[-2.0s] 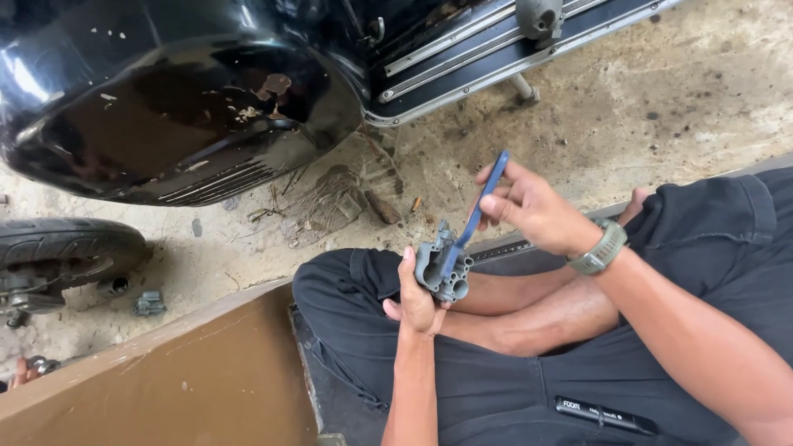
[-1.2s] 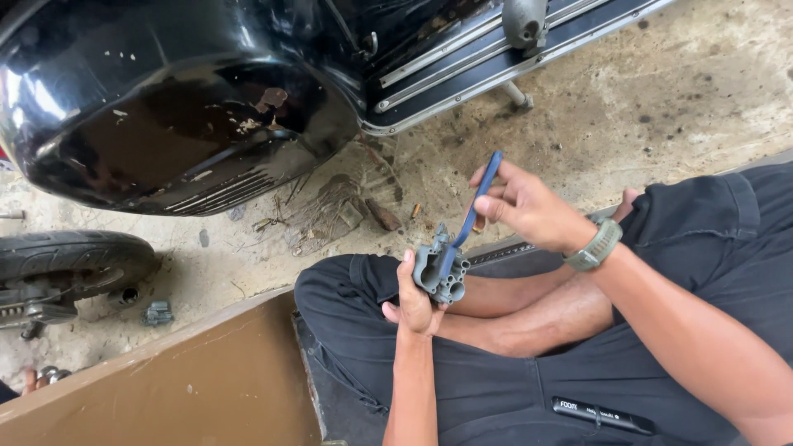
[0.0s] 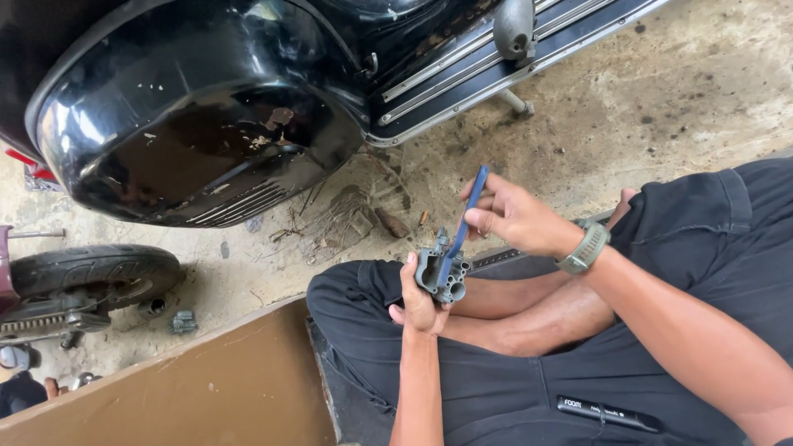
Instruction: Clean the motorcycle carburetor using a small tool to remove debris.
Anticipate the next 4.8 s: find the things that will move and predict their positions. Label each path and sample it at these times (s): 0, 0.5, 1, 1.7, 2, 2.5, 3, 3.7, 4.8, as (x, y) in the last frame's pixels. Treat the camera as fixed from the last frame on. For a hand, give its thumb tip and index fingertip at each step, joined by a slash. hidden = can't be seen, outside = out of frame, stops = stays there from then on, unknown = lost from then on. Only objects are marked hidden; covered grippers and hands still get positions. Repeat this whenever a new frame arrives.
blue toothbrush: (465, 224) (466, 216) (459, 236) (462, 220) (462, 220) (453, 236) (464, 212) (457, 224) (450, 232)
left hand: (412, 252)/(446, 269) (413, 248)/(445, 265) (411, 245)/(444, 264) (407, 242)/(441, 262) (408, 242)/(442, 261) (406, 240)/(442, 255) (406, 240)/(442, 256) (404, 238)/(443, 248) (405, 240)/(446, 243)

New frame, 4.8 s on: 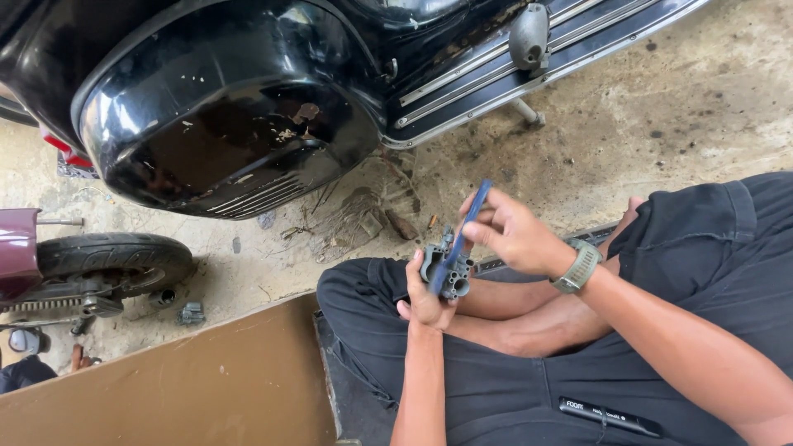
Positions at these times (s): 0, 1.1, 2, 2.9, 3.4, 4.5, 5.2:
blue toothbrush: (461, 235) (467, 225) (457, 247) (452, 247) (456, 242) (459, 238) (448, 261)
left hand: (416, 243)/(456, 247) (413, 245)/(449, 242) (400, 251)/(443, 246) (394, 253)/(435, 253) (397, 252)/(432, 256) (403, 247)/(436, 259) (402, 246)/(437, 251)
right hand: (464, 227)/(460, 212) (479, 212)/(481, 197) (489, 239)/(460, 243) (464, 243)/(463, 246) (470, 239)/(470, 243) (465, 237)/(468, 235) (453, 260)/(460, 252)

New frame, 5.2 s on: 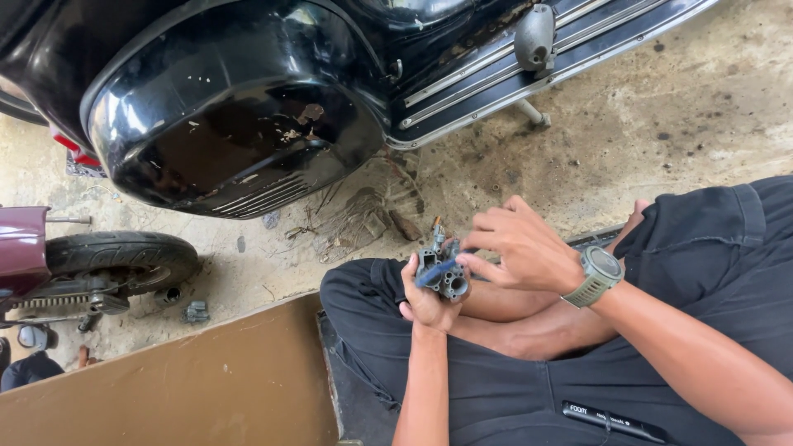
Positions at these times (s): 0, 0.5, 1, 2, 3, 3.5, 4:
gray metal carburetor body: (442, 269) (444, 266) (452, 268) (458, 269) stops
blue toothbrush: (454, 263) (457, 262) (478, 249) (487, 251) (477, 273) (491, 252) (485, 262)
left hand: (408, 247)/(443, 253) (409, 246)/(449, 250) (421, 247)/(454, 254) (430, 248)/(461, 259) (430, 250)/(456, 258) stops
right hand: (459, 262)/(466, 254) (465, 263)/(478, 254) (468, 258)/(491, 242) (474, 265)/(495, 243) (467, 286)/(488, 263) (477, 265)/(500, 243) (470, 274)/(493, 254)

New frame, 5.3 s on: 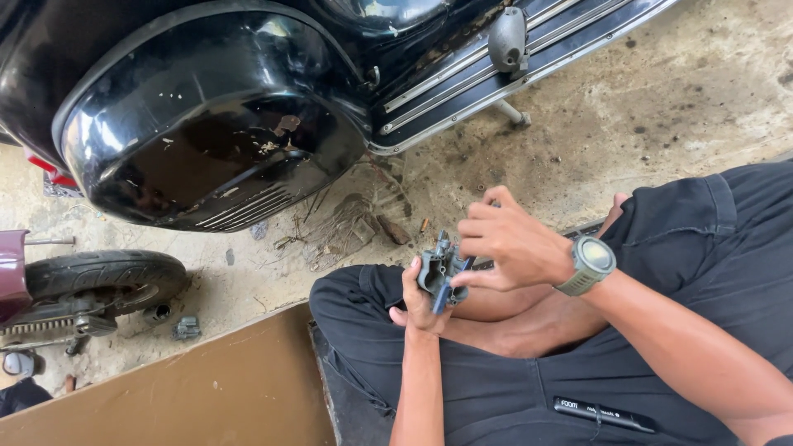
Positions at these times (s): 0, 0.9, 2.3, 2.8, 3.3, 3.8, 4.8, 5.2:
blue toothbrush: (463, 269) (471, 253) (472, 245) (472, 249) (471, 245) (476, 234) (471, 238) (468, 244)
left hand: (414, 255)/(444, 261) (415, 252)/(441, 258) (408, 256)/(443, 256) (408, 257)/(450, 253) (406, 253)/(450, 261) (407, 261)/(461, 255) (410, 259)/(464, 253) (415, 263)/(459, 249)
right hand: (450, 286)/(470, 261) (457, 267)/(478, 243) (458, 256)/(482, 237) (456, 261)/(482, 239) (454, 255)/(481, 239) (457, 245)/(486, 230) (459, 248)/(484, 237) (455, 252)/(479, 239)

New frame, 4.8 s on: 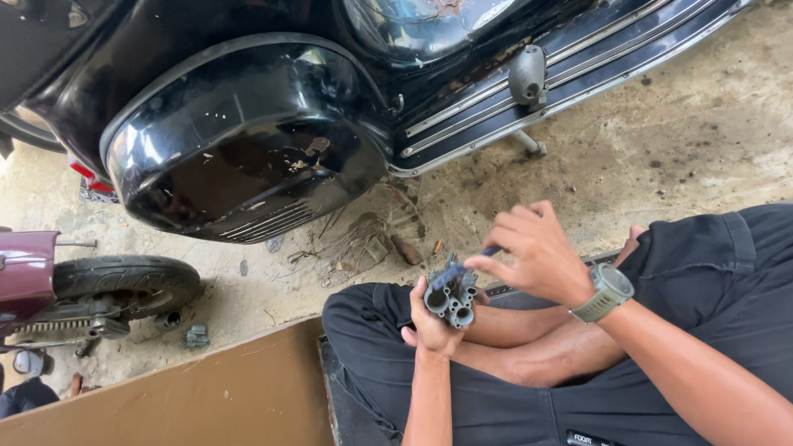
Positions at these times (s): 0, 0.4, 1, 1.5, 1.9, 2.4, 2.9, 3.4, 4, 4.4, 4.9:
gray metal carburetor body: (450, 295) (453, 295) (453, 296) (452, 291) (453, 289) (457, 282) (455, 282) (456, 280) stops
blue toothbrush: (477, 256) (475, 262) (479, 257) (477, 255) (481, 239) (472, 260) (480, 249) (476, 257) (483, 238) stops
left hand: (418, 275)/(471, 272) (423, 279)/(466, 267) (422, 276)/(466, 270) (418, 274)/(461, 272) (420, 281)/(460, 258) (438, 291)/(447, 255) (432, 302)/(435, 257) (412, 309)/(429, 260) (458, 289)/(430, 258) (426, 299)/(429, 259) (461, 290)/(430, 257)
right hand: (466, 265)/(490, 256) (462, 269)/(486, 258) (473, 256)/(499, 249) (472, 254)/(496, 248) (482, 232)/(505, 232) (464, 261)/(487, 259) (478, 245)/(501, 240) (468, 261)/(492, 251) (485, 234)/(510, 224) (480, 237)/(506, 228) (477, 244)/(501, 232)

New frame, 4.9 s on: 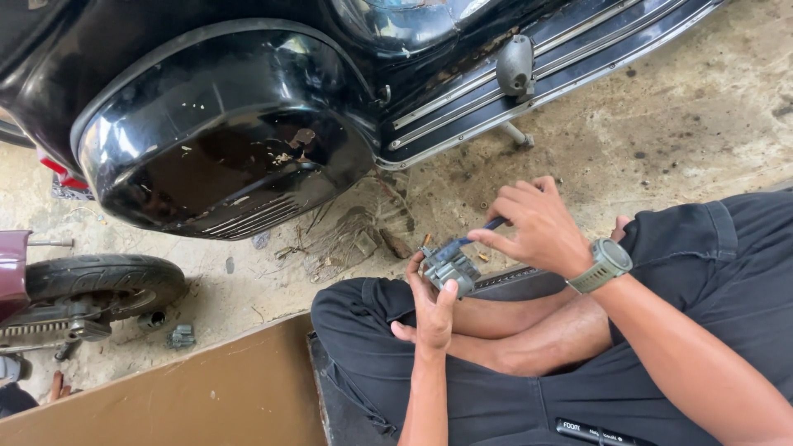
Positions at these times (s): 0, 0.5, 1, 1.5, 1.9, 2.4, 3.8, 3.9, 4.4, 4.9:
gray metal carburetor body: (451, 268) (451, 269) (452, 270) (452, 270) (453, 268) (451, 271) (438, 294) stops
blue toothbrush: (475, 235) (472, 241) (472, 244) (468, 249) (474, 240) (469, 246) (467, 244) (462, 253) (464, 252) (470, 246)
left hand: (453, 283)/(421, 250) (416, 291)/(419, 256) (464, 280)/(429, 248) (458, 282)/(427, 251) (458, 281)/(426, 249) (398, 310)/(422, 258) (405, 290)/(445, 256) (406, 288)/(452, 257) (397, 285)/(455, 269) (395, 283)/(465, 275)
right hand: (469, 236)/(492, 224) (463, 244)/(488, 232) (461, 249)/(485, 237) (457, 255)/(478, 240) (464, 242)/(489, 231) (457, 254)/(478, 238) (464, 244)/(482, 231) (458, 253)/(477, 243) (457, 255)/(475, 244) (464, 248)/(485, 233)

